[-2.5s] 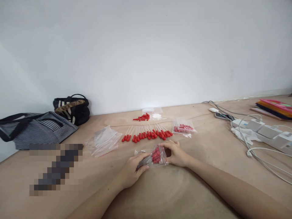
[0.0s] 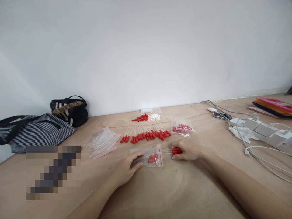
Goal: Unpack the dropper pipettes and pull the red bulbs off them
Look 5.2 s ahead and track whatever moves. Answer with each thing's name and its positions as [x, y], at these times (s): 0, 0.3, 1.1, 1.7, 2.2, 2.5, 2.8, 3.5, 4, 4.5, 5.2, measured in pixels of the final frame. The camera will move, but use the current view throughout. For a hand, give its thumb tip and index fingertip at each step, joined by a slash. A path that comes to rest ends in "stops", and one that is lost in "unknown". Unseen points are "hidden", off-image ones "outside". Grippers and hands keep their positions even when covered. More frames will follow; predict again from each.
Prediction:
bunch of red-bulb droppers: [170, 151] [179, 143] [170, 129] [168, 131] stops
bunch of red-bulb droppers: [147, 160] [147, 159] [147, 159] [147, 160] [148, 160] [148, 160] [148, 159] [148, 159] [148, 159] [160, 154] [180, 129]
right hand: [174, 159]/[176, 155] [182, 148]/[186, 149] [169, 131]/[172, 135] [166, 133]/[169, 136] [168, 142]/[168, 142] [158, 157]/[156, 155] [160, 158]/[157, 159] [161, 157]/[157, 156] [156, 163]/[153, 156] [165, 158]/[167, 155] [184, 129]/[184, 129]

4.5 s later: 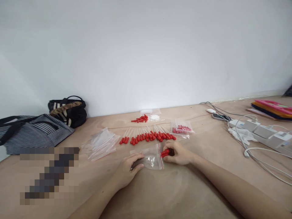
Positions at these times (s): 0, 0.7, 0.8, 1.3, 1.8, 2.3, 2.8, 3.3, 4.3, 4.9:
clear zip bag: [148, 159] [148, 158] [147, 158] [143, 160] [117, 145] [108, 145] [108, 145] [104, 144] [100, 143] hidden
clear zip bag: [182, 127] [182, 127] [182, 127] [182, 127] [182, 127] [182, 126] [185, 122] [157, 153] [151, 159] [145, 169]
bunch of red-bulb droppers: [159, 156] [180, 130] [180, 127] [168, 133] [167, 133] [167, 133] [167, 133] [167, 133] hidden hidden
left hand: [142, 164]/[145, 158] [141, 165]/[144, 158] [141, 166]/[144, 158] [134, 161]/[132, 154] [108, 142]/[107, 140] [97, 141]/[94, 140] [114, 151]/[113, 144] [107, 146]/[101, 144] [128, 145]/[129, 144] [153, 155]/[159, 152]
right hand: [165, 159]/[167, 157] [184, 131]/[184, 130] [181, 128]/[181, 127] [170, 136]/[167, 135] [169, 141]/[166, 135] [185, 134]/[180, 129] [194, 122]/[193, 123] [171, 156]/[164, 158] [166, 160]/[165, 167] [158, 163]/[163, 165]

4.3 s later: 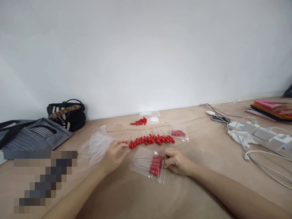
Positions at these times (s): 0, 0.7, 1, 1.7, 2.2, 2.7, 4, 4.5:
clear zip bag: [148, 164] [143, 174] [143, 175] [141, 180] [140, 182] [140, 180] [148, 167] [147, 168]
left hand: [127, 149]/[128, 147] [152, 159]/[158, 156] [157, 160]/[156, 161] [153, 157]/[156, 164] [154, 161]/[156, 166] [153, 160]/[155, 167] [146, 175]/[149, 158] [147, 176]/[150, 160]
right hand: [165, 163]/[164, 171] [158, 167]/[162, 169] [160, 163]/[163, 169] [158, 166]/[158, 169] [159, 164]/[162, 169] [159, 165]/[162, 169] [157, 174]/[153, 164] [154, 173]/[152, 168]

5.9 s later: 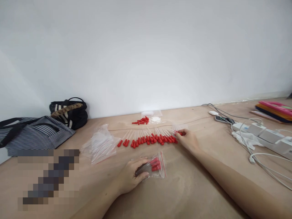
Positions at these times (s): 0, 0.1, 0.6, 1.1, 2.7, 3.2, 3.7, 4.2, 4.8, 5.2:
clear zip bag: [150, 167] [150, 166] [150, 167] [151, 167] [150, 169] [151, 168] [151, 165] [144, 170] [118, 143] [103, 143]
bunch of red-bulb droppers: [150, 167] [149, 167] [149, 167] [150, 167] hidden [163, 159] [182, 129] [177, 134] [178, 135] [180, 136]
left hand: [147, 174]/[150, 161] [147, 174]/[150, 161] [147, 174]/[150, 162] [147, 175]/[151, 162] [147, 175]/[151, 162] [146, 175]/[149, 161] [144, 171]/[147, 158] [138, 170]/[137, 156] [116, 145]/[110, 143] [102, 142]/[99, 137]

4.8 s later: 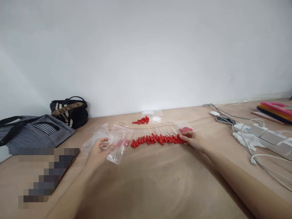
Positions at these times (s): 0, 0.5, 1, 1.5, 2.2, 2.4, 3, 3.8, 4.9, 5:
clear zip bag: [118, 143] [104, 142] [104, 136] [104, 137] [104, 137] hidden hidden hidden hidden hidden
clear zip bag: [184, 128] [184, 127] [184, 127] [174, 138] [147, 167] [146, 167] [143, 176] stops
left hand: [116, 145]/[110, 142] [102, 141]/[99, 136] [113, 146]/[114, 139] [124, 147]/[125, 140] [153, 180]/[154, 160] [152, 168]/[155, 156] [156, 160]/[155, 163] [155, 157]/[156, 164] stops
right hand: [180, 136]/[180, 136] [187, 131]/[188, 131] [191, 130]/[194, 133] unknown

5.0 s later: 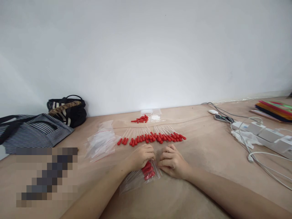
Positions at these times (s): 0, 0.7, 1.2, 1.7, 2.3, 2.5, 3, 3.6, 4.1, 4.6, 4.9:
clear zip bag: [140, 176] [140, 178] [140, 178] [145, 165] [147, 163] stops
bunch of red-bulb droppers: hidden hidden hidden hidden hidden hidden [151, 161] [158, 159] [164, 156] [176, 145] [189, 127]
left hand: [151, 155]/[154, 163] [154, 159]/[154, 164] [152, 157]/[152, 165] [149, 180]/[149, 153] [147, 173]/[152, 158] [147, 172]/[151, 159] stops
right hand: [158, 166]/[158, 168] [159, 162]/[158, 166] [158, 160]/[160, 165] [165, 162]/[162, 164] [156, 173]/[154, 161] [156, 172]/[155, 159] [157, 163]/[157, 161] [159, 162]/[157, 160] [167, 156]/[166, 153] [181, 144]/[178, 142] [189, 126]/[189, 126]

